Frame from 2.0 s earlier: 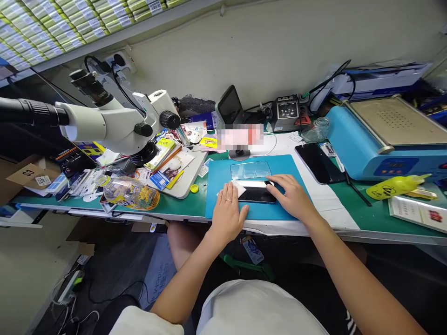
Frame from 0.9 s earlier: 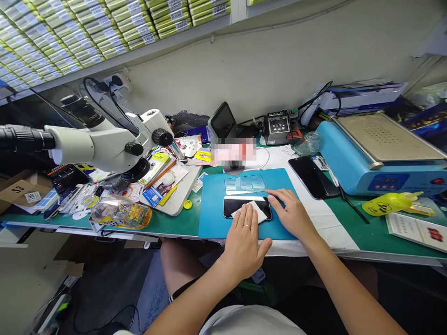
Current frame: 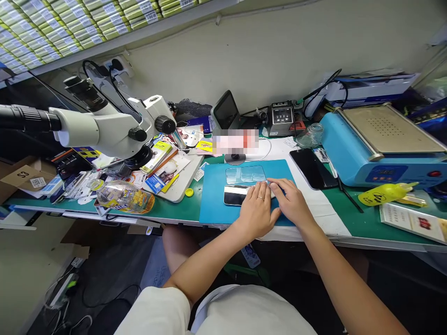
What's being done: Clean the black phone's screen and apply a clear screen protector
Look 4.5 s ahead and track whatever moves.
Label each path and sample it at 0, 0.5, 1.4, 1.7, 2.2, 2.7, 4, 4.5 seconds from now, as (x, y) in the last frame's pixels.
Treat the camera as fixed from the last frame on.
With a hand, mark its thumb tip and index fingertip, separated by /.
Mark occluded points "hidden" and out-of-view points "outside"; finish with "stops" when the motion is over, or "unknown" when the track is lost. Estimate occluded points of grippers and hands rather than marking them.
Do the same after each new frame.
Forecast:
white cleaning wipe: (253, 198) (240, 192) (233, 196) (255, 189) (263, 199) (260, 202) (234, 188) (230, 193)
left hand: (283, 207)/(270, 185) (244, 207)/(238, 189) (239, 213)/(232, 194) (269, 205)/(254, 184) (280, 220)/(266, 195) (268, 219)/(258, 197) (239, 199)/(232, 184) (233, 205)/(227, 190)

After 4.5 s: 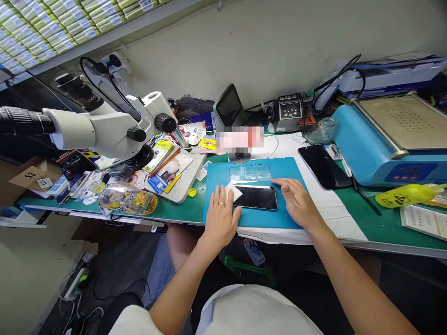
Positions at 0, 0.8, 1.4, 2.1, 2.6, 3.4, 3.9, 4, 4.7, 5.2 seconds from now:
white cleaning wipe: (234, 193) (237, 189) (246, 192) (250, 193) (235, 191) stops
left hand: (238, 206)/(231, 189) (240, 200)/(233, 186) (249, 199)/(244, 188) (251, 201)/(248, 189) (228, 194)/(235, 187) (238, 205)/(237, 191) (237, 204)/(237, 191) (236, 203)/(236, 192) (233, 200)/(238, 194) (229, 196)/(233, 192)
right hand: (282, 185)/(267, 183) (283, 185)/(268, 184) (283, 185)/(268, 183) (283, 185)/(268, 183) (270, 195)/(266, 183) (266, 210)/(267, 181) (267, 213)/(266, 186) (266, 213)/(266, 187) (267, 213)/(266, 187) (270, 214)/(269, 190)

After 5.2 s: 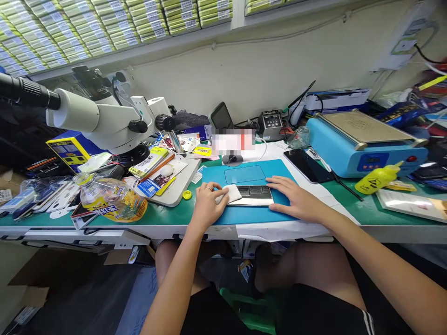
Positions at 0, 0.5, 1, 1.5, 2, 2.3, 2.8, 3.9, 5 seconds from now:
white cleaning wipe: (231, 194) (267, 198) (264, 200) (262, 200) (259, 195) (258, 196) (255, 197) (260, 193) (257, 191)
left hand: (226, 195)/(229, 191) (270, 207)/(261, 191) (243, 204)/(244, 189) (241, 203)/(236, 182) (241, 209)/(234, 188) (240, 209)/(238, 189) (240, 209)/(235, 189) stops
right hand: (268, 207)/(263, 187) (272, 207)/(265, 186) (273, 202)/(265, 180) (275, 208)/(262, 201) (272, 215)/(260, 201) (276, 227)/(253, 199) (271, 220)/(252, 203) (280, 222)/(255, 193) (275, 229)/(249, 193)

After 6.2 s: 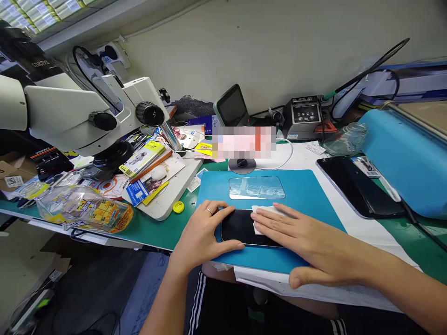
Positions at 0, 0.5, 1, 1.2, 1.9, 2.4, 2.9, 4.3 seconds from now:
white cleaning wipe: (263, 220) (266, 219) (276, 225) (281, 227) (297, 200) (308, 201) (310, 204) (311, 205)
clear screen protector: (256, 187) (256, 187) (258, 188) (258, 187) (260, 186) (262, 187) (261, 189) (270, 185)
left hand: (244, 243)/(237, 209) (237, 223)/(236, 201) (242, 203)/(245, 184) (240, 203)/(243, 185) (242, 206)/(241, 184) (242, 206)/(247, 182) (243, 207)/(245, 182) (254, 200)/(265, 170)
right hand: (285, 285)/(252, 226) (278, 254)/(252, 227) (284, 244)/(260, 231) (289, 238)/(268, 237) (302, 199)/(287, 195) (303, 193)/(290, 188) (299, 185)/(288, 180) (296, 184)/(285, 175)

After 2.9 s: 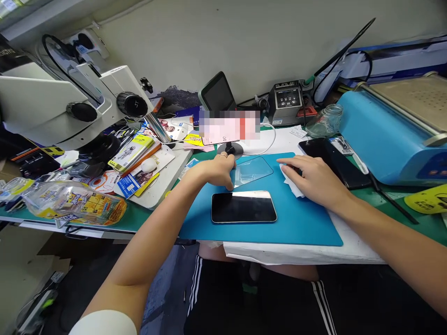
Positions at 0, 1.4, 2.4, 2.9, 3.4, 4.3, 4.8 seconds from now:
white cleaning wipe: (292, 181) (292, 182) (287, 198) (285, 207) stops
clear screen protector: (248, 172) (256, 167) (244, 199) (243, 203) (242, 207) stops
left hand: (231, 189)/(234, 167) (241, 182)/(250, 154) (227, 202)/(233, 182) (225, 222)/(230, 190) stops
right hand: (281, 165)/(273, 162) (279, 163)/(270, 157) (277, 203)/(265, 202) (271, 218)/(255, 188) (268, 220)/(257, 190) stops

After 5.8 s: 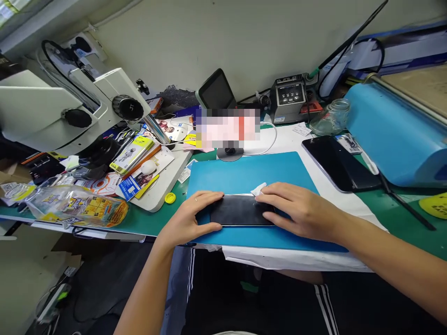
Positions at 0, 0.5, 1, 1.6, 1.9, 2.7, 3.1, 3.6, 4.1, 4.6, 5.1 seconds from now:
white cleaning wipe: (259, 190) (254, 187) (255, 187) (255, 187) (254, 187) (243, 195) (250, 190) (260, 185) (253, 191) (251, 192) (248, 200)
left hand: (223, 224)/(226, 194) (222, 221)/(226, 192) (222, 231)/(215, 199) (218, 220)/(214, 196) (219, 222)/(210, 204) (219, 221)/(218, 193) stops
right hand: (265, 209)/(254, 200) (266, 218)/(250, 196) (265, 218)/(250, 196) (265, 217)/(252, 196) (264, 218)/(251, 196) (257, 222)/(240, 210) (265, 208)/(249, 202) (272, 197)/(254, 186) (268, 221)/(252, 201) (267, 222)/(251, 203) (264, 227)/(247, 209)

